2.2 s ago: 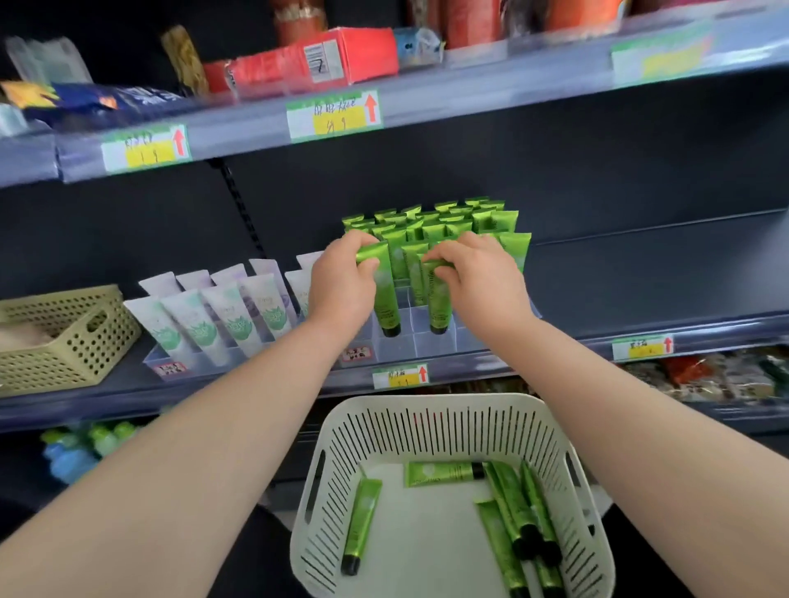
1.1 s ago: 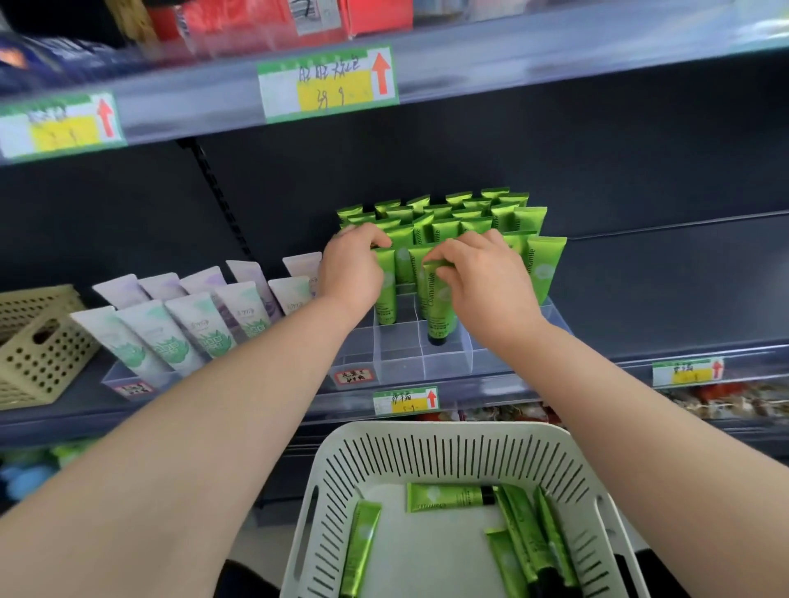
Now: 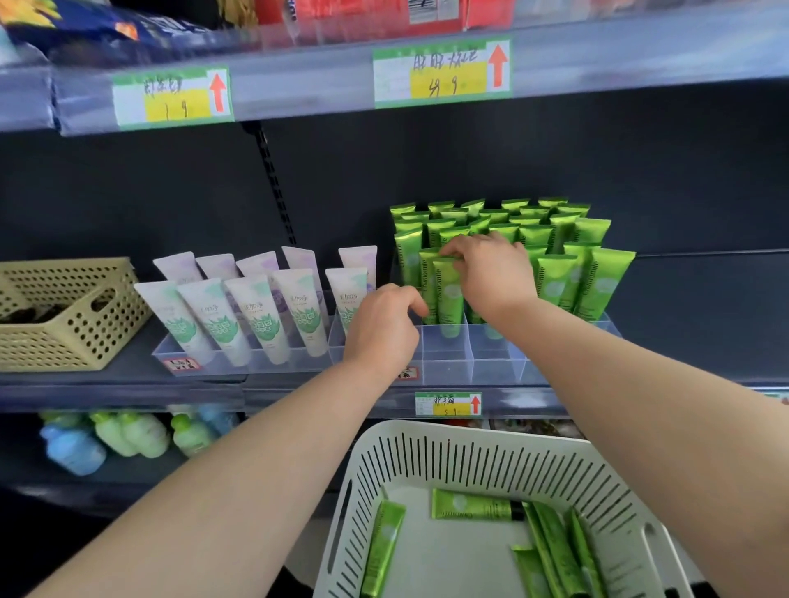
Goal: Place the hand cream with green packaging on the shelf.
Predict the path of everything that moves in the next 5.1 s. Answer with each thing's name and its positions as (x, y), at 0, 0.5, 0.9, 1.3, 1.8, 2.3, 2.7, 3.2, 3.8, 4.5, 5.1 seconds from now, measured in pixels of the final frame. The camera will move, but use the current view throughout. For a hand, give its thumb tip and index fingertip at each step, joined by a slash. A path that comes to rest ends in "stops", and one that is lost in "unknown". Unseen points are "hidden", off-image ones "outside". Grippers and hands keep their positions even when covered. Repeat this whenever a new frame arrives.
green hand cream tube: (382, 549) (382, 549) (382, 549) (382, 549) (392, 511) (403, 519) (412, 535) (427, 544) (434, 444) (402, 282) (396, 291)
green hand cream tube: (476, 507) (476, 507) (476, 507) (476, 507) (471, 543) (466, 543) (471, 575) (488, 569) (510, 450) (476, 312) (457, 303)
left hand: (394, 314)/(423, 307) (415, 344)/(441, 341) (422, 458)/(443, 451) (397, 514)/(403, 512) (385, 540)/(393, 525) (392, 544)/(399, 527) (402, 559)/(400, 533) (414, 540)/(416, 543) (436, 418)/(438, 402) (393, 249)/(407, 231) (377, 260)/(400, 241)
right hand: (467, 262)/(444, 243) (473, 322)/(459, 307) (514, 474)/(489, 457) (511, 520)/(489, 504) (506, 544)/(493, 520) (463, 544)/(473, 515) (452, 553)/(460, 492) (471, 528)/(467, 521) (512, 426)/(507, 409) (481, 274)/(472, 260) (463, 270)/(457, 255)

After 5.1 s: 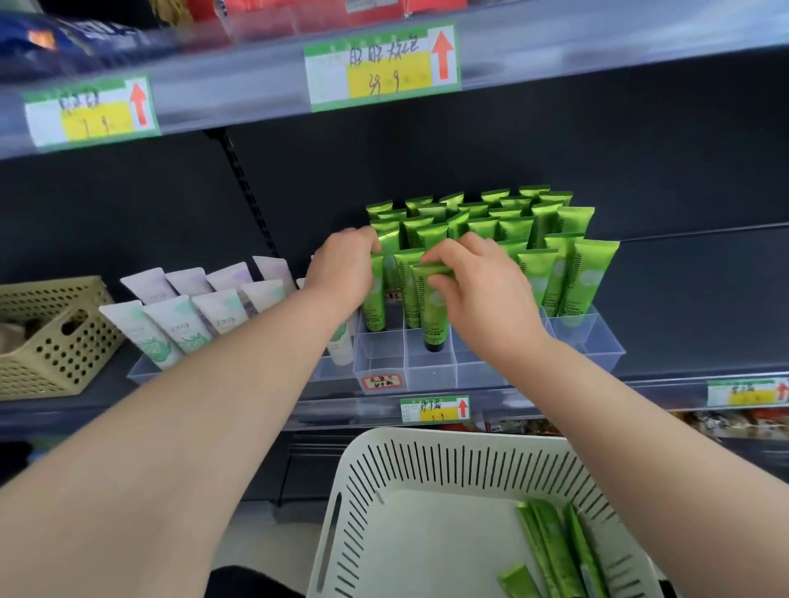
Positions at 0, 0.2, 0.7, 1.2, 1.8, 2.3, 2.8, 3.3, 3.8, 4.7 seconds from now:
green hand cream tube: (433, 307) (411, 290) (390, 292) (388, 291) (385, 297) stops
green hand cream tube: (556, 549) (556, 549) (556, 549) (556, 549) (556, 549) (556, 549) (556, 549) (556, 549) (504, 588) (483, 462)
green hand cream tube: (584, 550) (584, 550) (584, 550) (584, 550) (584, 550) (563, 564) (542, 579) (536, 596) (536, 555) (534, 462)
left hand: (349, 265)/(373, 244) (342, 265)/(367, 238) (327, 307)/(350, 298) (341, 312)/(366, 294) (460, 496)/(486, 483) (463, 555)/(481, 541) (430, 567)/(444, 552) (446, 565)/(451, 552) (514, 548)/(468, 518) (506, 456)/(488, 446)
right hand: (434, 273)/(427, 258) (411, 253)/(402, 237) (378, 260)/(369, 247) (391, 265)/(375, 246) (539, 506)/(513, 486) outside/(544, 552) (557, 571)/(530, 526) (537, 587)/(526, 545) (530, 522)/(526, 496) (560, 457)/(546, 422)

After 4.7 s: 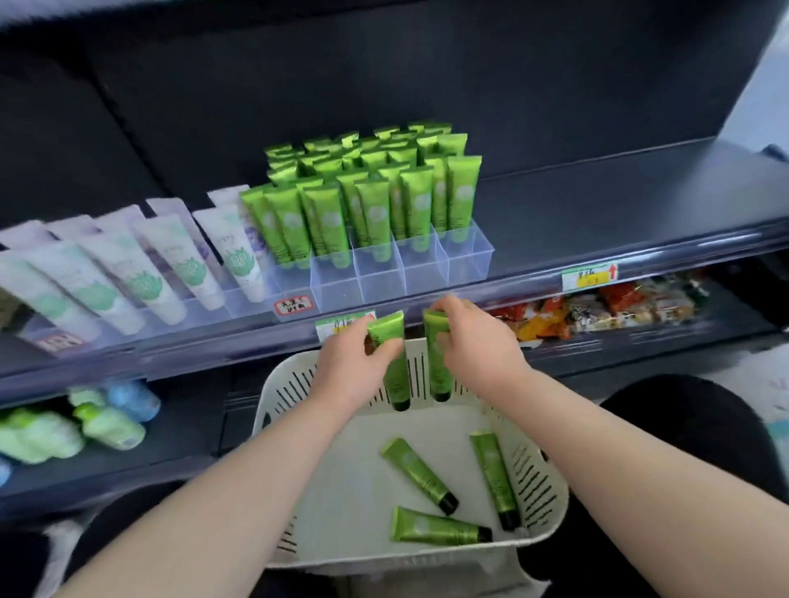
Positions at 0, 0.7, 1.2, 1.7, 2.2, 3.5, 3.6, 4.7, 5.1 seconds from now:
green hand cream tube: (393, 360) (426, 194) (429, 216) (431, 215) (426, 211) stops
green hand cream tube: (438, 355) (464, 206) (466, 217) (467, 212) (475, 211) stops
green hand cream tube: (419, 473) (419, 473) (419, 473) (419, 473) (419, 473) (420, 474) (419, 472) (388, 421) (344, 325)
green hand cream tube: (494, 477) (494, 477) (494, 477) (494, 477) (494, 477) (439, 447) (435, 448) (432, 395) (404, 308)
left hand: (402, 339)/(389, 336) (416, 163)/(413, 141) (416, 194)/(423, 170) (428, 180)/(428, 156) (404, 242)/(406, 228) (384, 451)/(381, 438) (379, 449)/(373, 437) (380, 407)/(378, 402) (327, 297)/(332, 280)
right hand: (445, 332)/(434, 307) (485, 177)/(467, 153) (484, 186)/(464, 161) (482, 181)/(467, 149) (463, 273)/(446, 252) (455, 461)/(446, 429) (455, 463)/(442, 430) (428, 379)/(425, 369) (409, 275)/(402, 254)

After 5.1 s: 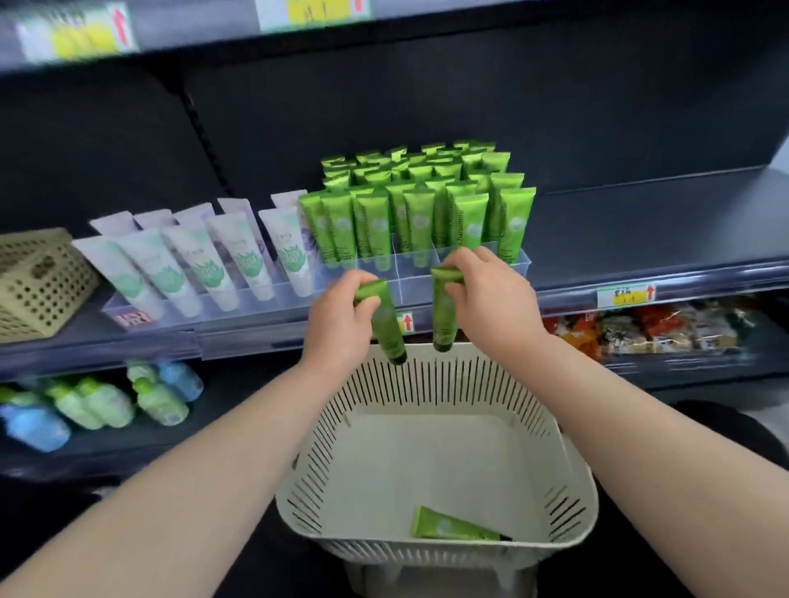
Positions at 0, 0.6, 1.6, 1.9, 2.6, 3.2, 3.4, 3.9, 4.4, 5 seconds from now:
green hand cream tube: (457, 528) (457, 528) (457, 528) (457, 528) (452, 524) (418, 443) (407, 400) (327, 232) (342, 248) (386, 243)
green hand cream tube: (386, 322) (369, 233) (383, 242) stops
green hand cream tube: (444, 308) (419, 244) (422, 238) stops
left hand: (374, 294)/(379, 279) (347, 197)/(350, 180) (364, 203)/(383, 193) (399, 303)/(414, 297) (385, 451)/(391, 445) (402, 424)/(399, 424) (388, 374)/(394, 377) (295, 185)/(307, 177) (327, 210)/(337, 210) (427, 145)/(433, 147)
right hand: (450, 278)/(445, 259) (435, 212)/(414, 190) (447, 242)/(426, 219) (442, 353)/(431, 333) (461, 538)/(454, 503) (423, 457)/(421, 435) (409, 410)/(412, 388) (445, 272)/(428, 255) (456, 278)/(440, 262) (532, 238)/(516, 223)

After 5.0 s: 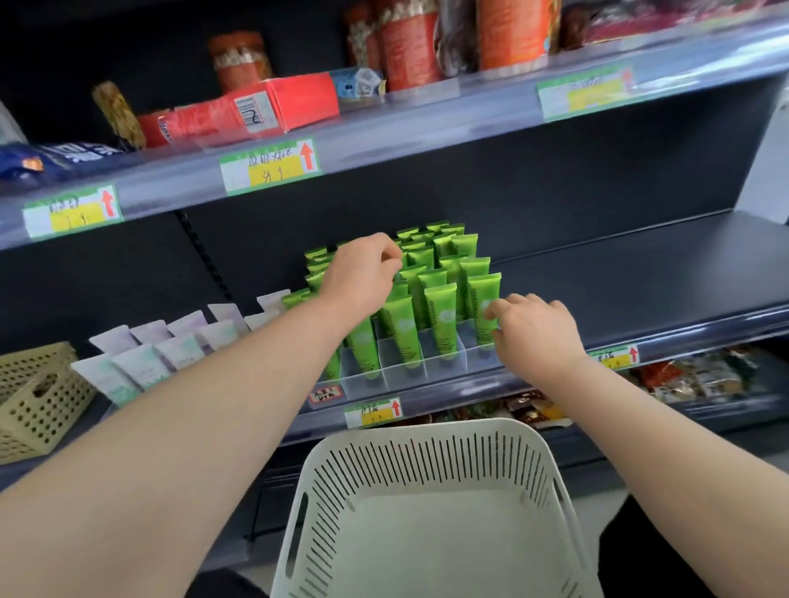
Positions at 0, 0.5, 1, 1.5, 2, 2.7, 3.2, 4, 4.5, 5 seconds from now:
green hand cream tube: (485, 306) (485, 306) (497, 298) (492, 285) stops
left hand: (393, 255)/(400, 254) (478, 252)/(483, 245) (478, 250)/(480, 256) (445, 258)/(451, 257) (466, 247)/(469, 247) (439, 266)/(441, 268) (423, 248)/(435, 252) (421, 250)/(425, 247) (387, 270)/(390, 264) (387, 278)/(400, 277)
right hand: (503, 326)/(487, 310) (500, 291)/(505, 269) (500, 280)/(498, 274) (531, 277)/(509, 261) (538, 280)/(509, 254) (452, 277)/(443, 280) (474, 275)/(446, 265) (473, 267)/(443, 256) (411, 292)/(402, 300) (415, 293)/(402, 299)

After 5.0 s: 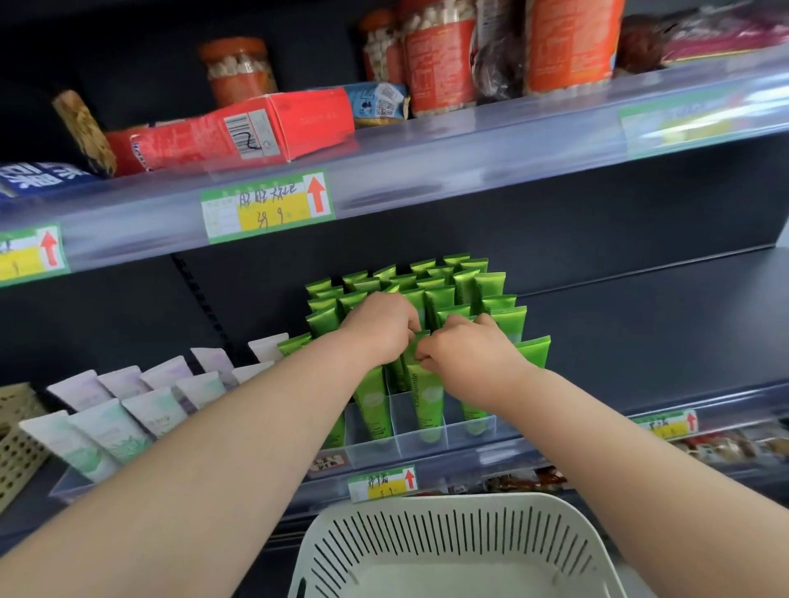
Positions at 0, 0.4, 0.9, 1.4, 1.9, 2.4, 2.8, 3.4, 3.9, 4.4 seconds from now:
left hand: (401, 327)/(416, 326) (409, 319)/(416, 325) (383, 309)/(394, 307) (389, 303)/(397, 299) (352, 329)/(357, 320) (358, 342)/(363, 333) (366, 331)/(361, 334) (355, 313)/(363, 312) (338, 317)/(344, 313) (288, 327)/(299, 324)
right hand: (436, 351)/(420, 357) (424, 340)/(428, 351) (466, 336)/(431, 321) (451, 330)/(421, 319) (368, 367)/(377, 379) (371, 365)/(374, 379) (396, 346)/(388, 352) (384, 350)/(398, 357) (366, 344)/(381, 354) (316, 376)/(320, 378)

